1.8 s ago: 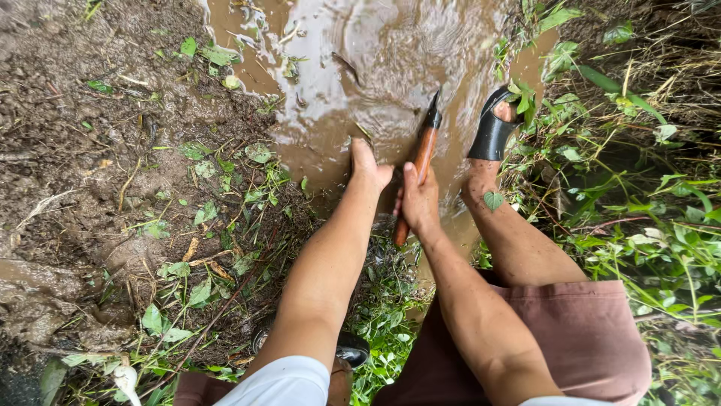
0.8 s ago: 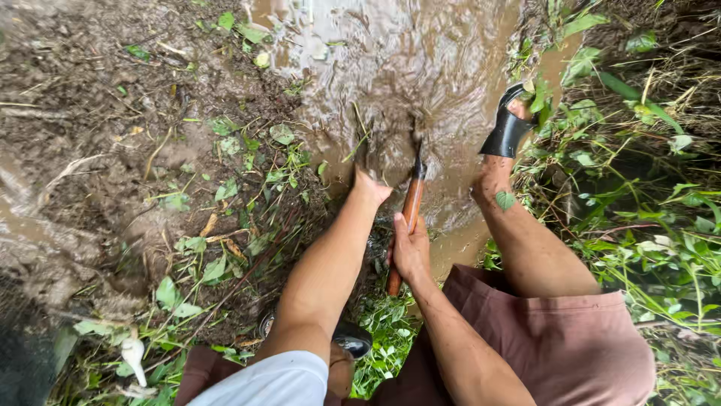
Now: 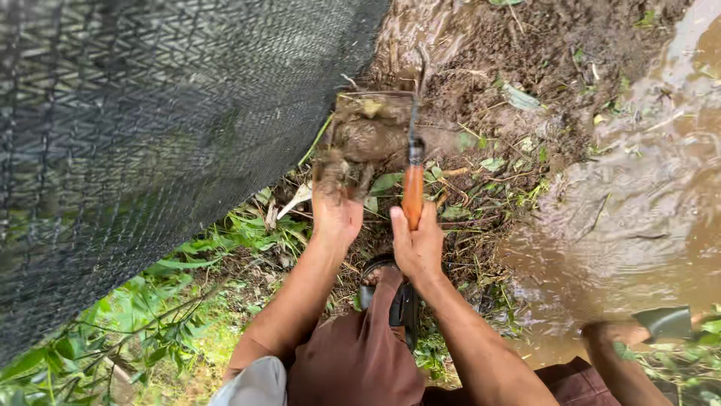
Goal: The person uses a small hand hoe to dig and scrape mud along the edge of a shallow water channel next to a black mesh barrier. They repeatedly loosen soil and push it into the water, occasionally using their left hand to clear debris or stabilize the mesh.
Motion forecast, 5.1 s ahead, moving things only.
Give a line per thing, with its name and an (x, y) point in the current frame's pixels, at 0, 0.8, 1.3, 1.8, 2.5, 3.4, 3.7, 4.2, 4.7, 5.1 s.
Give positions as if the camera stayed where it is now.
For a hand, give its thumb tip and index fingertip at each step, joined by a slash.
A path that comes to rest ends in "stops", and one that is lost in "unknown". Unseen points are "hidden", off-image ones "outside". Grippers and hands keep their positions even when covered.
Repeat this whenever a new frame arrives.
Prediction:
small hand hoe with wooden handle: (413, 180) (521, 171) (472, 128) outside outside (694, 174) (693, 171) (618, 22) (549, 61) (553, 56)
clump of wet mud: hidden hidden hidden hidden hidden hidden (708, 102) outside hidden hidden
left hand: (337, 160)/(331, 147) (393, 134)/(390, 108) (435, 137)/(437, 101) (497, 92)/(505, 35) (628, 71)/(645, 26) (656, 109)/(661, 129) (677, 70)/(697, 90) outside (512, 22)/outside (513, 34)/outside
right hand: (395, 207)/(412, 205) (497, 206)/(509, 212) (465, 171)/(484, 165) outside outside (670, 177)/(659, 188) (660, 178)/(652, 183) (588, 66)/(603, 60) (534, 104)/(559, 92) (538, 97)/(551, 90)

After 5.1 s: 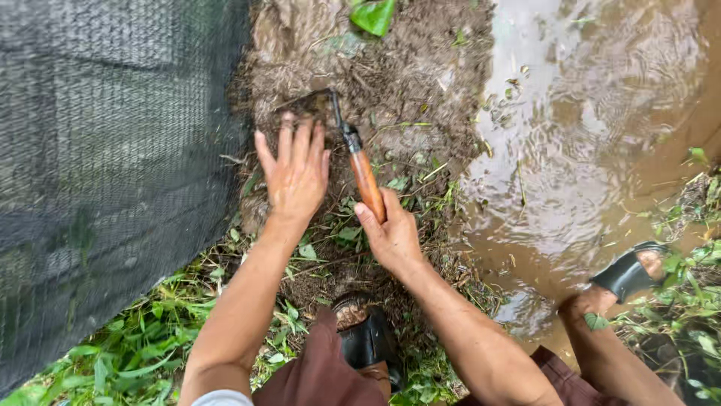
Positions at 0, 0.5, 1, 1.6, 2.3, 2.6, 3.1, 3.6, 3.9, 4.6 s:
small hand hoe with wooden handle: (360, 167) (571, 133) (657, 78) (608, 72) (625, 32) (610, 58) (549, 145) (509, 134) (359, 124) (351, 116)
clump of wet mud: hidden hidden hidden hidden hidden hidden (539, 95) (487, 59) (294, 78) (286, 73)
left hand: (328, 150)/(317, 121) (330, 133)/(322, 123) (393, 164)/(386, 132) (444, 137)/(435, 94) (467, 142)/(455, 99) (529, 82)/(532, 103) (499, 81)/(519, 92) (438, 26)/(450, 44) (295, 116)/(266, 97) (328, 136)/(311, 105)
right hand: (359, 206)/(374, 193) (536, 162)/(540, 167) (635, 104)/(658, 102) (614, 32)/(622, 45) (605, 42)/(617, 51) (584, 81)/(591, 90) (530, 161)/(532, 169) (474, 175)/(477, 181) (356, 163)/(374, 147) (351, 156)/(369, 138)

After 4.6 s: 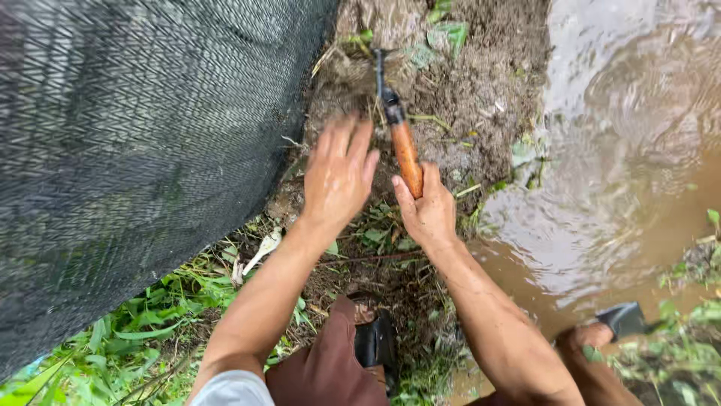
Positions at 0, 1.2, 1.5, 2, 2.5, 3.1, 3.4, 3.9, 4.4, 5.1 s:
small hand hoe with wooden handle: (401, 138) (411, 123) (457, 93) (498, 175) (502, 186) (504, 191) (486, 191) (507, 188) (545, 187) (556, 225)
left hand: (375, 154)/(365, 121) (397, 96)/(375, 58) (391, 114)/(369, 65) (329, 181)/(293, 135) (336, 163)/(302, 112) (288, 210)/(281, 188) (310, 192)/(300, 169) (381, 128)/(346, 83) (368, 121)/(325, 78) (329, 165)/(306, 132)
right hand: (393, 178)/(414, 162) (397, 162)/(412, 156) (431, 139)/(440, 139) (475, 210)/(479, 212) (478, 210)/(482, 213) (475, 217)/(481, 220) (464, 221)/(472, 220) (486, 215)/(494, 217) (519, 210)/(524, 215) (532, 261)/(539, 263)

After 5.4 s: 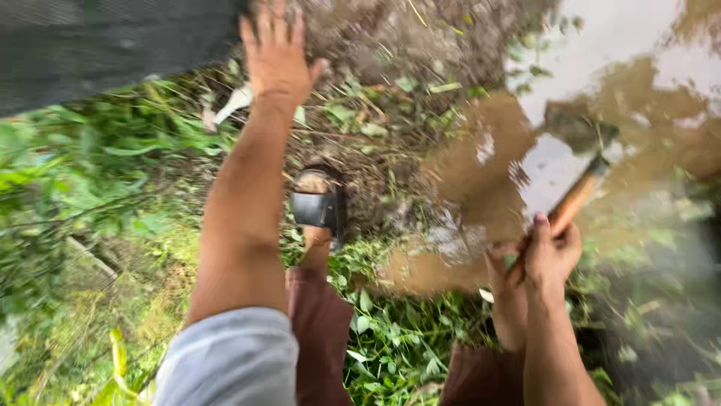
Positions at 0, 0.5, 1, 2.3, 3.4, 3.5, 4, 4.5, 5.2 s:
small hand hoe with wooden handle: (576, 195) (633, 134) (524, 204) (462, 257) (414, 294) (430, 301) (460, 262) (463, 290) outside
left hand: (324, 66)/(296, 11) (442, 204)/(426, 227) (433, 193)/(437, 204) (434, 213)/(435, 221) (291, 239)/(271, 227) (240, 232)/(243, 231) (281, 218)/(260, 205) (379, 231)/(356, 214) (492, 180)/(468, 178)
right hand: (540, 219)/(542, 225) (603, 148)/(607, 152) (497, 224)/(504, 232) (442, 269)/(451, 274) (394, 344)/(412, 346) (405, 345)/(422, 340) (453, 310)/(488, 284) (446, 354)/(462, 342) outside

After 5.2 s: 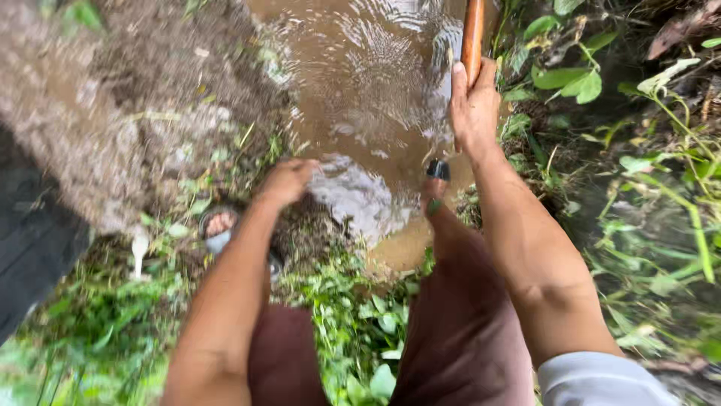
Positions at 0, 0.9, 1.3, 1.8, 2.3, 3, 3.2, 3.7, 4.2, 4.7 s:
small hand hoe with wooden handle: (474, 28) (462, 133) (437, 165) (356, 84) (75, 85) (71, 107) (59, 111) (212, 45) (291, 73) (307, 76)
thick lump of mud: hidden hidden (445, 100) outside outside outside outside outside outside outside
left hand: (315, 163)/(309, 168) (400, 102)/(414, 114) (409, 89)/(431, 98) outside outside outside outside outside (52, 94)/outside outside
right hand: (458, 67)/(470, 72) (445, 154)/(448, 164) (417, 183)/(416, 193) (319, 138)/(325, 139) (107, 162)/(134, 146) (94, 174)/(125, 147) (85, 178)/(114, 151) (194, 130)/(213, 128) (271, 124)/(285, 133) (280, 123)/(291, 132)

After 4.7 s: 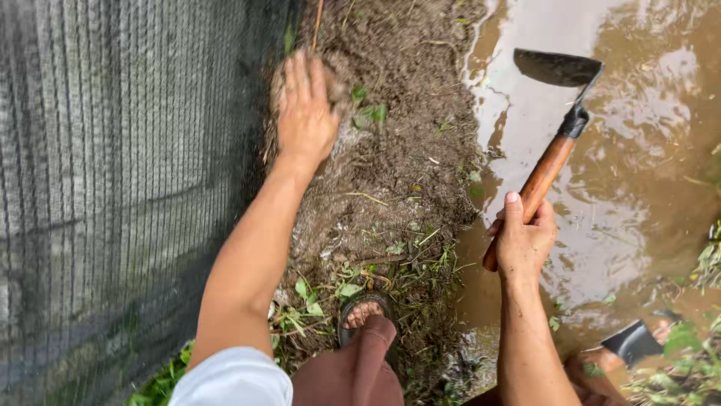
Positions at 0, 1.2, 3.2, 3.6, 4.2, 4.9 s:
small hand hoe with wooden handle: (554, 158) (549, 144) (448, 32) (549, 129) (605, 167) (550, 180)
left hand: (335, 107)/(311, 54) outside outside outside (501, 9)/outside outside
right hand: (513, 187)/(516, 198) (516, 187)/(534, 186) (437, 113)/(463, 76) (514, 189)/(533, 171) (554, 223)/(584, 209) (511, 230)/(523, 218)

